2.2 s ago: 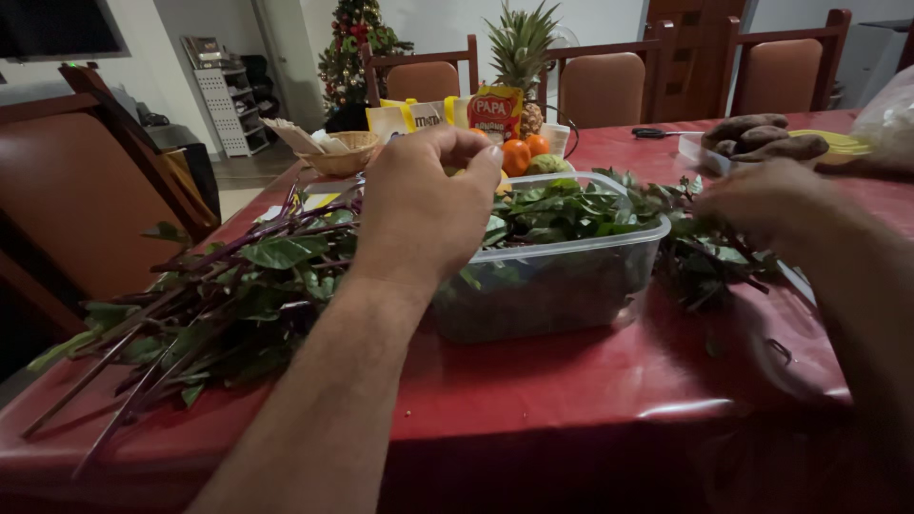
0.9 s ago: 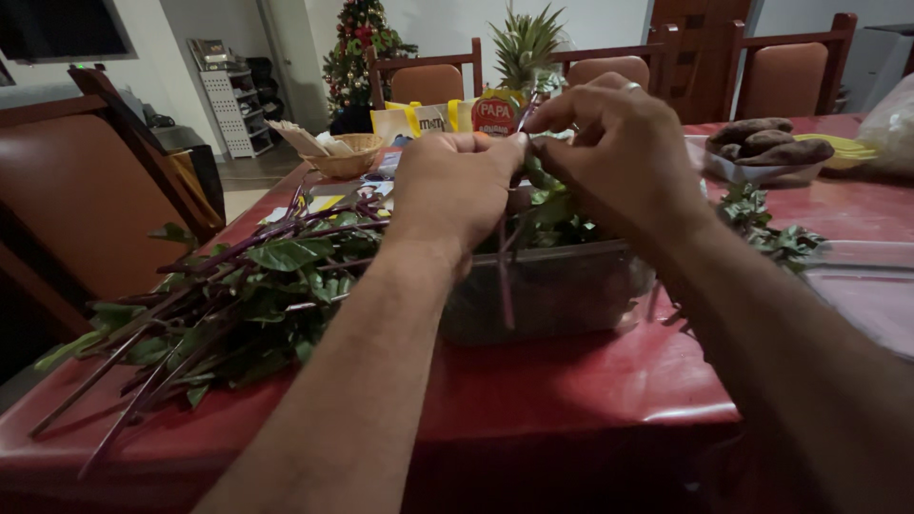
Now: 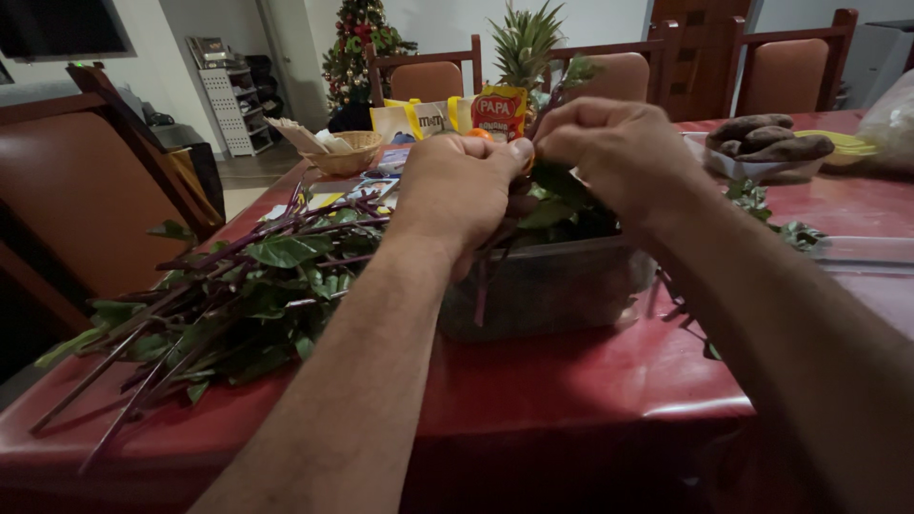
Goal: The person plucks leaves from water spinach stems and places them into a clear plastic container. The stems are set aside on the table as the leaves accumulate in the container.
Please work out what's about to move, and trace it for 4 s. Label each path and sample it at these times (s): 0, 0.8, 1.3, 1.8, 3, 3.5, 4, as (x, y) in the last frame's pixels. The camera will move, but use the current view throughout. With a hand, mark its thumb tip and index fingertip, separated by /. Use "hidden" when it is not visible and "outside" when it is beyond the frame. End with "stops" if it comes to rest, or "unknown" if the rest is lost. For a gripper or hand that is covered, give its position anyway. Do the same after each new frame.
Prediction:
purple water spinach stem: (507, 193) (502, 177) (501, 179) (496, 173) (502, 184) (515, 201) (512, 183)
left hand: (529, 139)/(535, 163) (501, 147)/(510, 167) (505, 150)/(511, 169) (498, 146)/(504, 167) (511, 146)/(506, 165) (525, 159)/(522, 179) (514, 159)/(516, 200)
right hand: (552, 146)/(541, 145) (522, 190)/(516, 157) (533, 196)/(519, 163) (524, 170)/(512, 175) (549, 118)/(556, 100) (579, 115)/(571, 125) (547, 141)/(544, 109)

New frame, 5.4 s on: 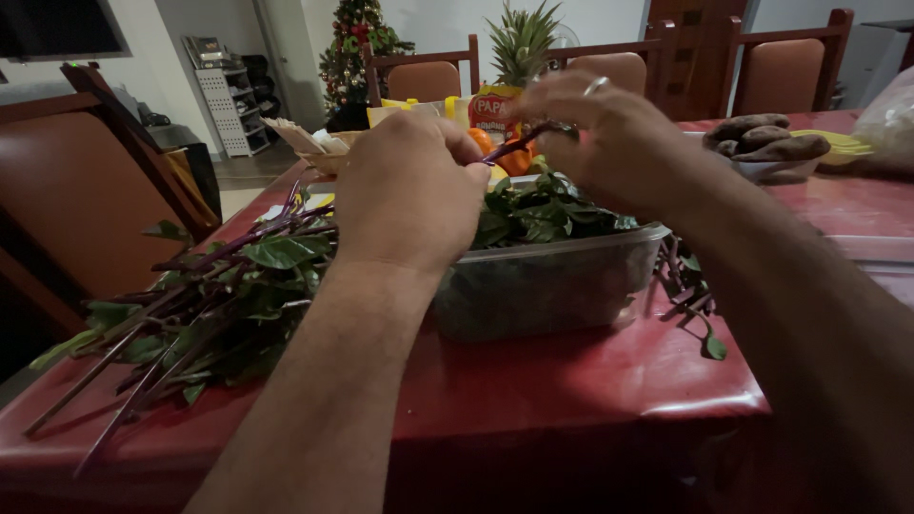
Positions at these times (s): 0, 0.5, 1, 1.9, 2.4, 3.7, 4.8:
purple water spinach stem: (478, 164) (481, 164) (355, 209) (341, 278) stops
purple water spinach stem: hidden hidden hidden hidden (648, 110) (503, 179) (514, 160)
left hand: (482, 166)/(478, 166) (488, 169)/(481, 171) (374, 176)/(367, 165) (529, 194)/(514, 186) (533, 123)/(519, 134) (505, 144)/(513, 156) (525, 159)/(528, 162)
right hand: (543, 144)/(507, 112) (556, 152)/(543, 150) (547, 134)/(528, 97) (672, 246)/(678, 239) (628, 134)/(652, 122) (517, 170)/(525, 152) (558, 135)/(539, 76)

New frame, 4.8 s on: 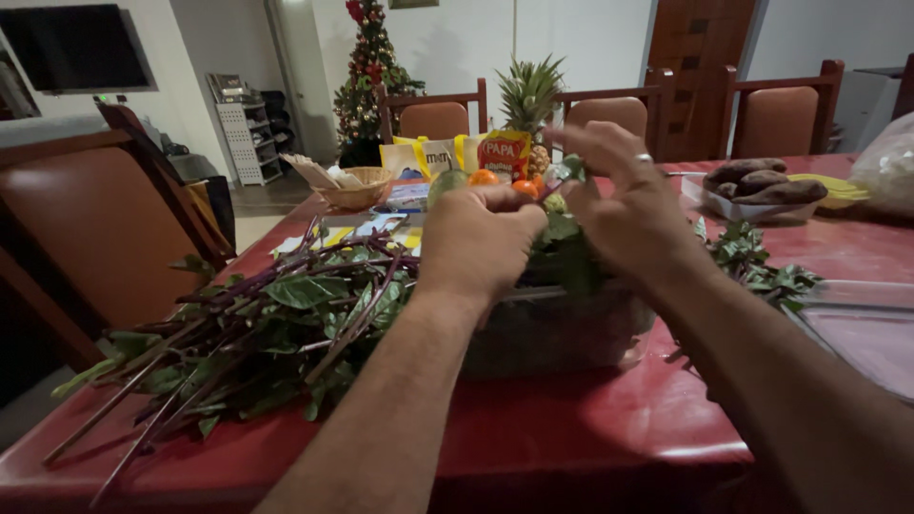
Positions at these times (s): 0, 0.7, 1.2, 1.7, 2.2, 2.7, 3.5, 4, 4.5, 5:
purple water spinach stem: (526, 211) (533, 210) (533, 206) (538, 210) (512, 195) (523, 194) (519, 193) (504, 202) (514, 209) (518, 214)
left hand: (536, 210)/(539, 213) (535, 212)/(534, 218) (533, 212)/(533, 219) (541, 216)/(540, 218) (522, 194)/(523, 209) (528, 203)/(532, 215) (519, 196)/(527, 209) (498, 210)/(508, 224) (507, 215)/(510, 231) (510, 221)/(514, 233)
right hand: (567, 189)/(549, 136) (561, 195)/(566, 183) (558, 200)/(556, 192) (584, 193)/(567, 205) (583, 172)/(597, 139) (572, 183)/(567, 175) (597, 182)/(565, 169) (570, 188)/(579, 165) (559, 188)/(555, 163) (579, 185)/(562, 208)

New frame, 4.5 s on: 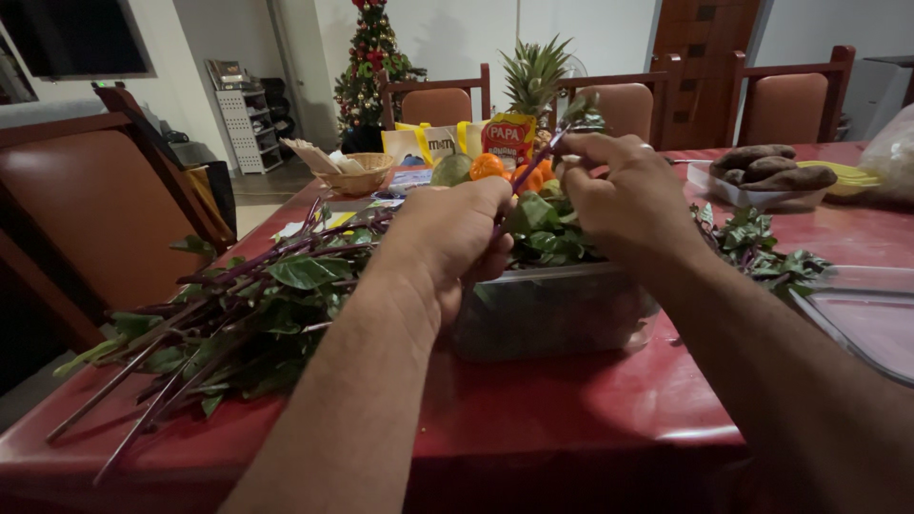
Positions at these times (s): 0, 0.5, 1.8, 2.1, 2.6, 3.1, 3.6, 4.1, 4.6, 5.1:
purple water spinach stem: (517, 186) (521, 191) (459, 205) (462, 202) (456, 212) (385, 234) (318, 255) stops
left hand: (510, 191)/(513, 207) (513, 197)/(516, 210) (450, 215)/(450, 205) (449, 214)/(447, 209) (449, 216)/(451, 212) (411, 184)/(400, 161) (559, 233)/(555, 244) (575, 246)/(542, 229) (580, 205)/(553, 172) (555, 204)/(547, 214)
right hand: (564, 164)/(560, 138) (585, 160)/(566, 185) (552, 178)/(539, 168) (554, 181)/(543, 190) (595, 143)/(574, 153) (585, 208)/(587, 189) (580, 260)/(572, 224) (593, 260)/(584, 234) (638, 175)/(634, 170) (667, 290)/(672, 285)

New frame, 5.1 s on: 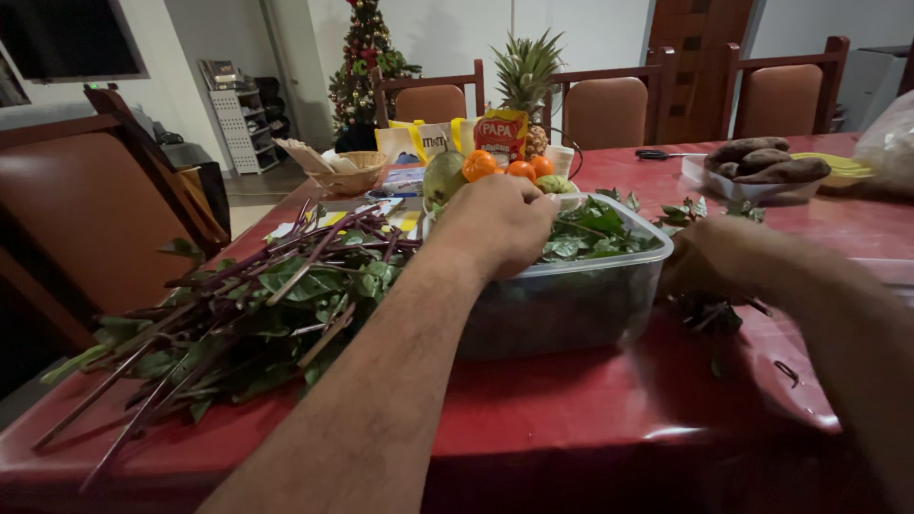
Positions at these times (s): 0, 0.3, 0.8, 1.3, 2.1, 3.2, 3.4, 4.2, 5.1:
purple water spinach stem: hidden hidden hidden hidden hidden (653, 138) (568, 143) (511, 165) (521, 165)
left hand: (552, 201)/(544, 211) (531, 171)/(526, 191) (544, 171)/(536, 177) (533, 186)/(531, 191) (609, 235)/(576, 240) (551, 144)/(537, 158) (542, 135)/(532, 166) (506, 154)/(521, 185) (520, 165)/(528, 165)
right hand: (665, 286)/(670, 280) (686, 166)/(681, 166) (666, 236)/(661, 231) (682, 248)/(671, 238) (683, 200)/(680, 198) (641, 149)/(641, 140) (574, 166)/(581, 152) (518, 189)/(525, 154) (541, 182)/(529, 193)

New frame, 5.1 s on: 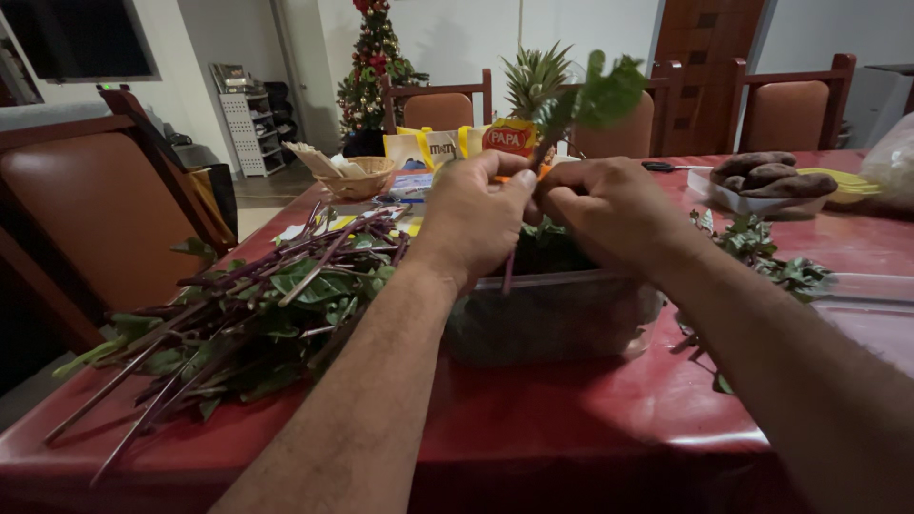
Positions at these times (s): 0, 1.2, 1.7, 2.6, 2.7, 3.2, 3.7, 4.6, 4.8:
purple water spinach stem: (530, 174) (537, 186) (541, 189) (534, 178) (534, 181) (536, 180) (516, 164) (548, 186) (553, 198)
left hand: (530, 174)/(537, 174) (546, 195)/(533, 190) (545, 196)/(537, 196) (533, 181)/(525, 198) (537, 179)/(529, 197) (537, 189)/(532, 197) (511, 168)/(515, 191) (545, 187)/(523, 222) (581, 181)/(560, 179)
right hand: (549, 191)/(537, 202) (566, 168)/(559, 151) (578, 174)/(561, 163) (568, 177)/(576, 162) (570, 179)/(577, 166) (587, 166)/(584, 167) (605, 150)/(600, 159) (614, 141)/(600, 142) (601, 169)/(583, 170)

